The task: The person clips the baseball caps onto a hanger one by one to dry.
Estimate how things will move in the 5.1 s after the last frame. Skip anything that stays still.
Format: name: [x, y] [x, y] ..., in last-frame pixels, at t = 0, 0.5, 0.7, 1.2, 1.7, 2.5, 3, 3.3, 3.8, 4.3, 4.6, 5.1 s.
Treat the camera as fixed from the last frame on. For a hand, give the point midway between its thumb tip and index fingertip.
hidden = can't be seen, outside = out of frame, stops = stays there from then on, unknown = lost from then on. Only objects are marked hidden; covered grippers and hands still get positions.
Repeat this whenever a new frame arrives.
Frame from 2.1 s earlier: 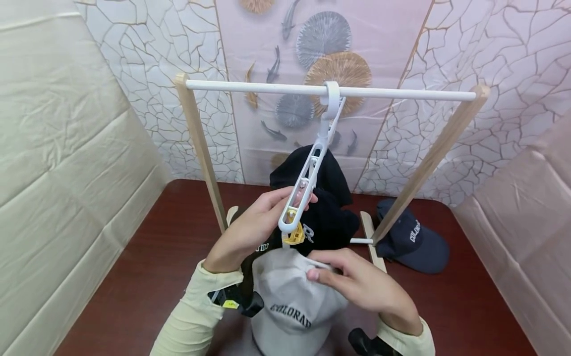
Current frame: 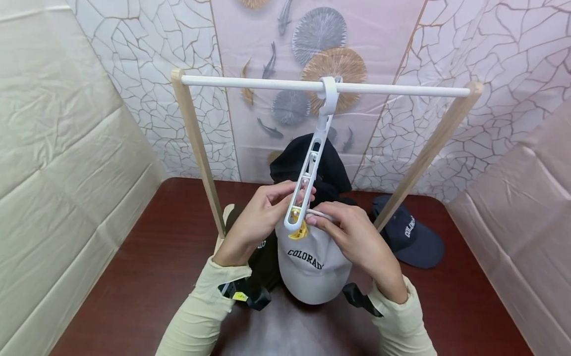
left hand: [315, 193] [314, 199] [312, 205] [311, 209] [311, 209] [305, 206] [316, 211] [323, 215] [312, 211] [282, 200] [267, 192] [252, 190]
right hand: [314, 222] [316, 220] [321, 221] [322, 223] [324, 220] [332, 207] [332, 201] [332, 203] [325, 205] [320, 208] [321, 210] [336, 213]

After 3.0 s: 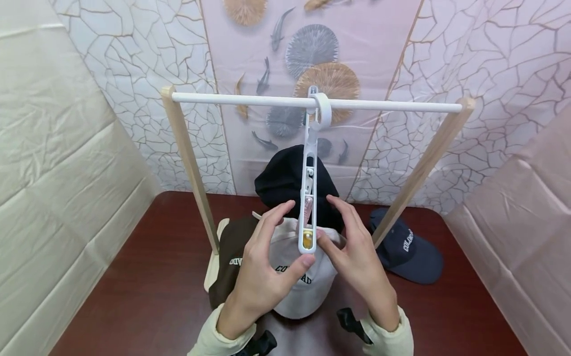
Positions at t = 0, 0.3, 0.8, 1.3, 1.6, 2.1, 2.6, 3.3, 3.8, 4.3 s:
left hand: [308, 227] [315, 230] [304, 227] [272, 216] [258, 207] [243, 205] [239, 200] [244, 214] [273, 287] [309, 307]
right hand: [326, 215] [326, 216] [319, 219] [313, 223] [315, 224] [330, 227] [358, 227] [394, 236] [395, 234] [388, 234]

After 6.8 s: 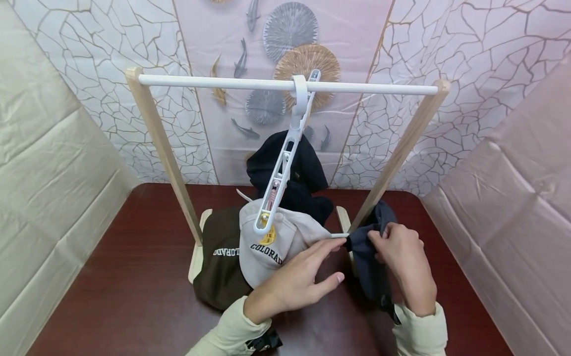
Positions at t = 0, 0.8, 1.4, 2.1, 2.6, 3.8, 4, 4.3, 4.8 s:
slate blue Colorado cap: [372, 255] [351, 280] [323, 290] [322, 289] [327, 292] [327, 300] stops
left hand: [349, 255] [357, 269] [342, 264] [329, 263] [330, 266] [319, 258] [322, 250] [310, 251] [251, 198]
right hand: [383, 239] [364, 259] [342, 263] [350, 243] [346, 257] [343, 278] stops

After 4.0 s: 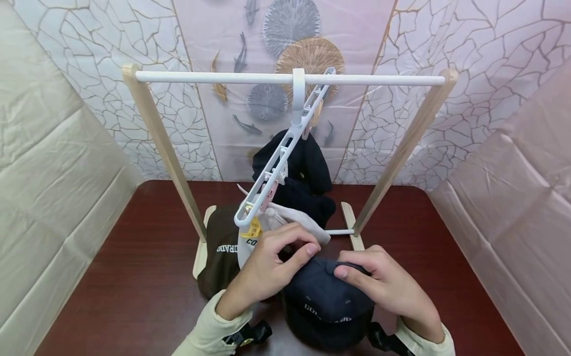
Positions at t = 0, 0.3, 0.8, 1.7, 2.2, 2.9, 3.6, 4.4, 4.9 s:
white plastic clip hanger: [291, 138] [291, 138] [292, 136] [298, 137] [299, 137] [302, 139] [334, 140] stops
slate blue Colorado cap: [328, 302] [328, 301] [329, 301] [340, 301] [362, 292] [366, 291] [346, 285] stops
left hand: [324, 249] [311, 251] [250, 196] [200, 141] [203, 120] [236, 118] [277, 130] [290, 147] [288, 134]
right hand: [346, 276] [344, 273] [346, 273] [368, 266] [373, 262] [365, 243] [335, 242] [339, 242] [340, 243]

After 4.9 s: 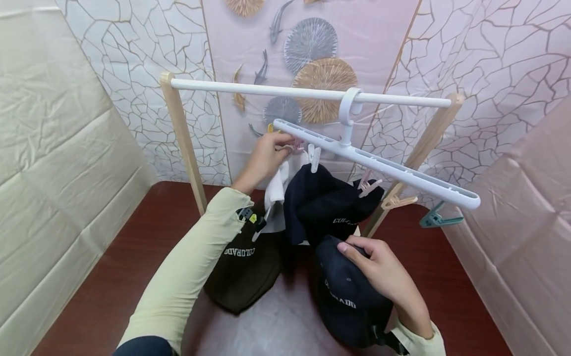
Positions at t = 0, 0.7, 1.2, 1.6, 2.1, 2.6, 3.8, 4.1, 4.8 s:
white plastic clip hanger: [345, 150] [337, 144] [330, 142] [336, 150] [333, 148] [333, 148] [332, 149] [326, 149] [318, 151]
slate blue Colorado cap: [352, 292] [346, 292] [344, 291] [343, 293] [341, 293] [343, 300] [346, 307] [338, 301] [317, 280]
left hand: [301, 145] [295, 129] [295, 125] [304, 141] [329, 151] [363, 198] [363, 208] [344, 203] [313, 198]
right hand: [347, 251] [344, 250] [343, 251] [342, 253] [343, 253] [339, 249] [336, 259] [337, 271] [321, 260]

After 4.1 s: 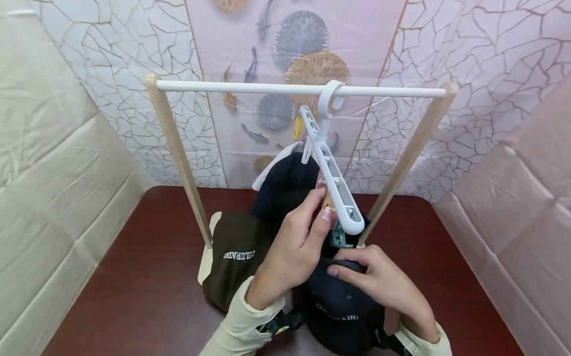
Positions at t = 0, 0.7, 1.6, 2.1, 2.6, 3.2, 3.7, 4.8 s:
white plastic clip hanger: [320, 147] [312, 150] stops
slate blue Colorado cap: [339, 302] [317, 282] [303, 267] [304, 266] [301, 270] [300, 268] [303, 268] [303, 261]
left hand: [341, 202] [309, 199] [308, 199] [307, 199] [307, 203] [306, 203] [303, 209] [299, 215]
right hand: [337, 270] [320, 261] [304, 242] [307, 239] [304, 234] [307, 231] [309, 231] [315, 228]

